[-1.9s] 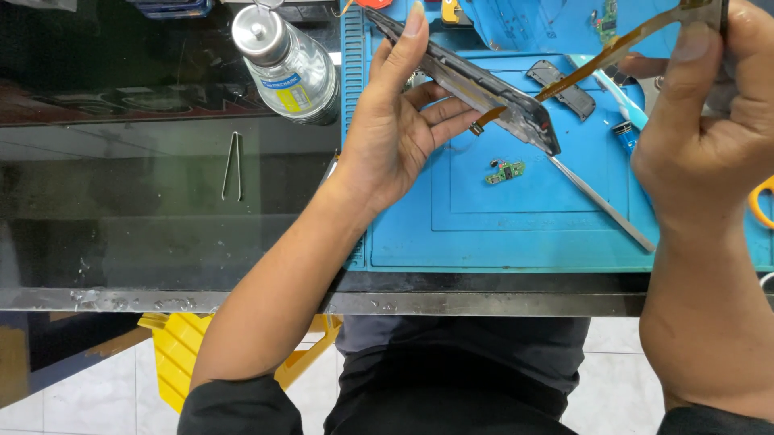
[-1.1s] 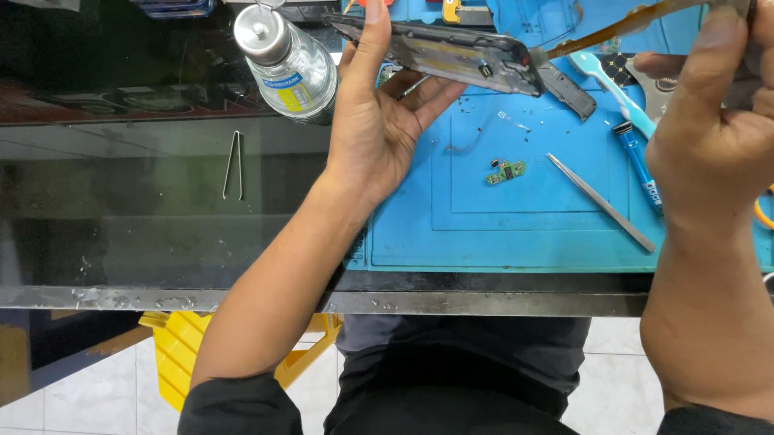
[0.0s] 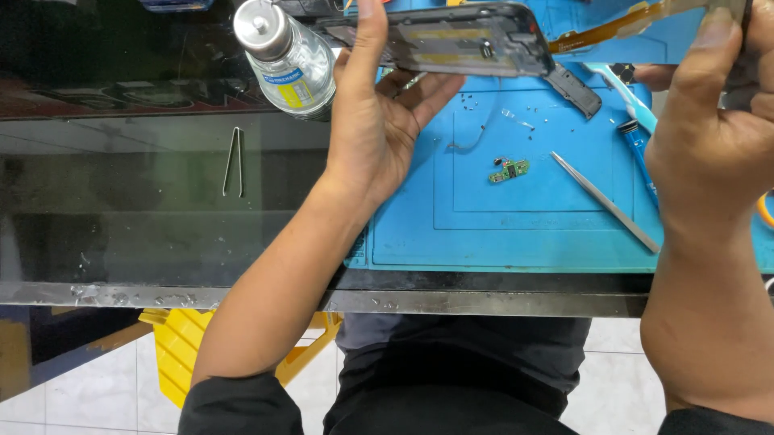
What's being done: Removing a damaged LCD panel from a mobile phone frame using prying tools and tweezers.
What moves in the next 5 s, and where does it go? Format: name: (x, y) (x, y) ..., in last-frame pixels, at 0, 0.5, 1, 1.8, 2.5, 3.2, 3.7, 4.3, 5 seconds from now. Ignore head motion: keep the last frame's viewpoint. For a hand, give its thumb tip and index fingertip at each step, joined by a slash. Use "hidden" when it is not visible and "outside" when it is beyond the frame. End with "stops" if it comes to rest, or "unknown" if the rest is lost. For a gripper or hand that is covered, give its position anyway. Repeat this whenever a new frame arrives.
phone frame with silver plate: (435, 40) (471, 82) (482, 85) (458, 83) (435, 82) (444, 81) (433, 77) (439, 95) (429, 95)
LCD panel with orange flex cable: (623, 27) (613, 31) (618, 31) (608, 38) (593, 39) (587, 40) (597, 41) stops
left hand: (369, 15)/(388, 23) (437, 35)/(413, 20) (413, 22)/(453, 50) (443, 67)/(416, 27) (391, 74)/(441, 23) (436, 42)/outside (393, 39)/(424, 31) (417, 69)/(424, 4) (390, 69)/(472, 67)
right hand: (715, 37)/outside (710, 50)/(747, 1) (709, 50)/(743, 6) (698, 57)/(744, 21) (684, 54)/(676, 34) (668, 66)/(666, 51) (679, 53)/(681, 32) (683, 77)/(668, 72) (683, 74)/(669, 69)

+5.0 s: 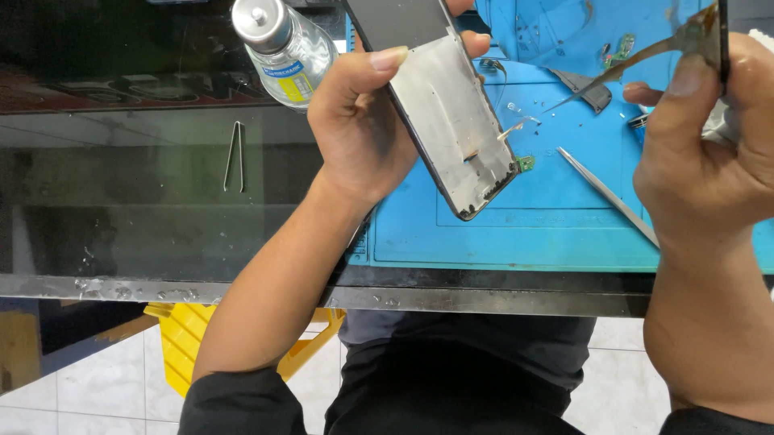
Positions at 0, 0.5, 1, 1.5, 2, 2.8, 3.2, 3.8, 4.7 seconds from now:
phone frame with silver plate: (429, 87) (415, 88) (420, 92) (403, 90) (387, 100) (383, 100) (390, 101) stops
LCD panel with orange flex cable: (602, 34) (565, 52) (510, 83) (514, 65) (500, 88) (501, 89) (504, 95) (510, 93) (514, 91)
left hand: (389, 59)/(474, 58) (395, 20)/(429, 24) (395, 18)/(434, 19) (397, 29)/(350, 13) (429, 46)/(374, 49) (436, 46)/(371, 50) (456, 57)/(392, 55) (441, 48)/(383, 48) (434, 43)/(403, 50)
right hand: (697, 65)/(682, 60) (650, 103)/(620, 93) (604, 142)/(609, 109) (639, 224)/(608, 200) (507, 134)/(486, 130) (494, 152)/(508, 152) (507, 124)/(490, 146) (512, 127)/(503, 138) (507, 146)/(505, 152)

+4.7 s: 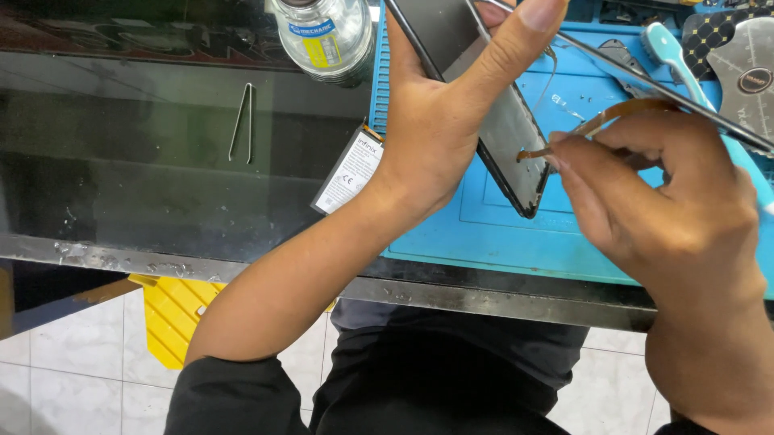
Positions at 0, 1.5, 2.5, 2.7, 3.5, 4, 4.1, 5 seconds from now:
phone frame with silver plate: (469, 75) (475, 79) (486, 85) (489, 88) (489, 89) (490, 93) (490, 94) (475, 90)
LCD panel with orange flex cable: (635, 79) (634, 84) (633, 88) (633, 91) (638, 95) (634, 88) (634, 88) (626, 69)
left hand: (548, 6)/(491, 12) (553, 16)/outside (564, 21)/(517, 43) (576, 22)/(515, 58) (577, 26)/(520, 62) (554, 26)/(514, 1) (564, 23)/(522, 39) (505, 6)/outside
right hand: (563, 142)/(559, 148) (549, 142)/(547, 152) (550, 154)/(549, 158) (552, 155)/(548, 159) (551, 148)/(546, 158) stops

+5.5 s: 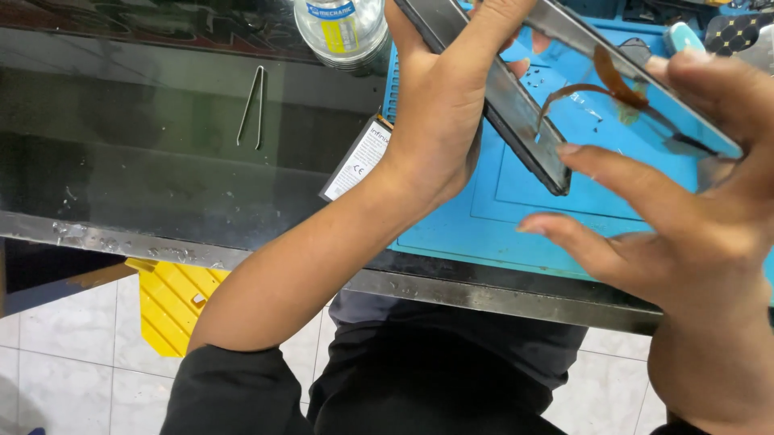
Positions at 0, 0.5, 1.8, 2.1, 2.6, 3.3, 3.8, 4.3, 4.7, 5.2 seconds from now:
phone frame with silver plate: (498, 82) (656, 42) (528, 81) (532, 83) (542, 97) (582, 113) (591, 126) (601, 123) (601, 120) (594, 120)
LCD panel with orange flex cable: (629, 82) (695, 156) (567, 245) (562, 246) (540, 241) (539, 199) (546, 216) (547, 215) (542, 215) (533, 209)
left hand: outside outside (428, 119)/(551, 6) (427, 82)/(566, 7) (474, 83)/(553, 9) (523, 29)/(647, 34) (549, 26)/(638, 76) (548, 17)/(642, 86) (541, 11)/(645, 103) (537, 4)/(645, 87)
right hand: (525, 213)/(575, 150) (772, 105)/(760, 70) (619, 213)/(597, 154) (613, 213)/(607, 140) (611, 209)/(655, 146) (660, 229)/(661, 171) (674, 189)/(663, 175) (729, 181)/(712, 168) (684, 180)/(699, 138) (665, 163)/(681, 137)

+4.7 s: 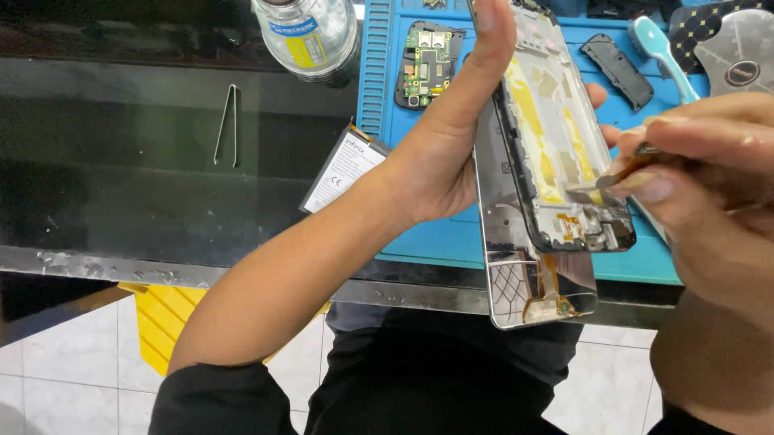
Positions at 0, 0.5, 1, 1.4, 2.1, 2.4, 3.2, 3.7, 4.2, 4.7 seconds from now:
phone frame with silver plate: (554, 121) (548, 121) (548, 126) (548, 129) (537, 131) (539, 131) (541, 130) (536, 120) (499, 69) (502, 73)
LCD panel with orange flex cable: (505, 217) (496, 212) (495, 213) (495, 213) (480, 197) (481, 196) (485, 196) (486, 196) (440, 113) (446, 127)
left hand: (482, 19)/(597, 100) (477, 12)/(597, 85) (477, 15)/(588, 64) (478, 16)/(599, 76) (465, 42)/(587, 35) (464, 40)/(587, 35) (485, 29)/(583, 46) (460, 14)/(594, 48) (548, 164)/(524, 14) (539, 210)/(532, 22)
right hand: (648, 172)/(658, 130) (630, 156)/(642, 130) (639, 164)/(615, 127) (645, 192)/(646, 169) (634, 226)/(623, 223) (631, 228)/(633, 227) (621, 233)/(635, 216) (620, 202)/(642, 181) (569, 256)/(688, 21) (553, 227)/(745, 13)

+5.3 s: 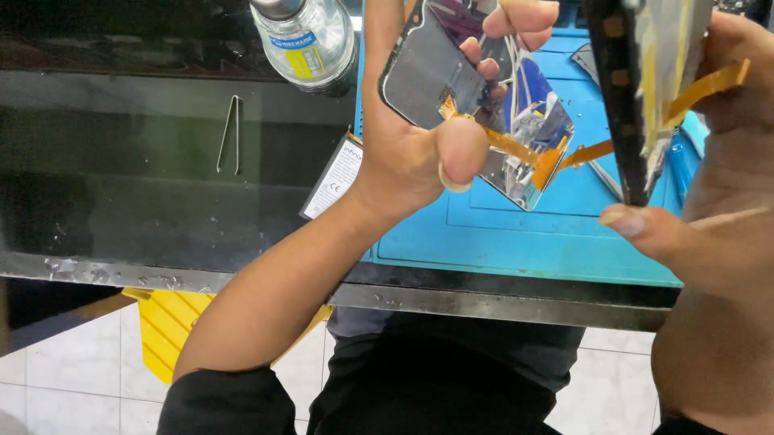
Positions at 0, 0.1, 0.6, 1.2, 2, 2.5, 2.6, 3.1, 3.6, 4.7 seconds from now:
phone frame with silver plate: (653, 73) (653, 73) (523, 74) (588, 79) (503, 165) (497, 169) (496, 167) (502, 167) (496, 172) (529, 165)
LCD panel with orange flex cable: (484, 103) (481, 103) (499, 165) (518, 131) (497, 249) (505, 254) (506, 254) (493, 243) (493, 235) (521, 242)
left hand: (474, 153)/outside (454, 142)/outside (521, 171)/(528, 91) (500, 78)/outside (486, 234)/(456, 171) (480, 226)/(456, 173) (482, 223)/(454, 172) (505, 281)/(454, 206) (500, 256)/(445, 217) (519, 237)/(580, 116)
right hand: (609, 207)/(692, 30) (613, 208)/(721, 46) (558, 216)/(661, 93) (627, 204)/(661, 55) (599, 265)/(661, 132) (567, 262)/(637, 146) (564, 256)/(627, 145) (574, 248)/(621, 134) (569, 250)/(612, 135) (592, 175)/(601, 96)

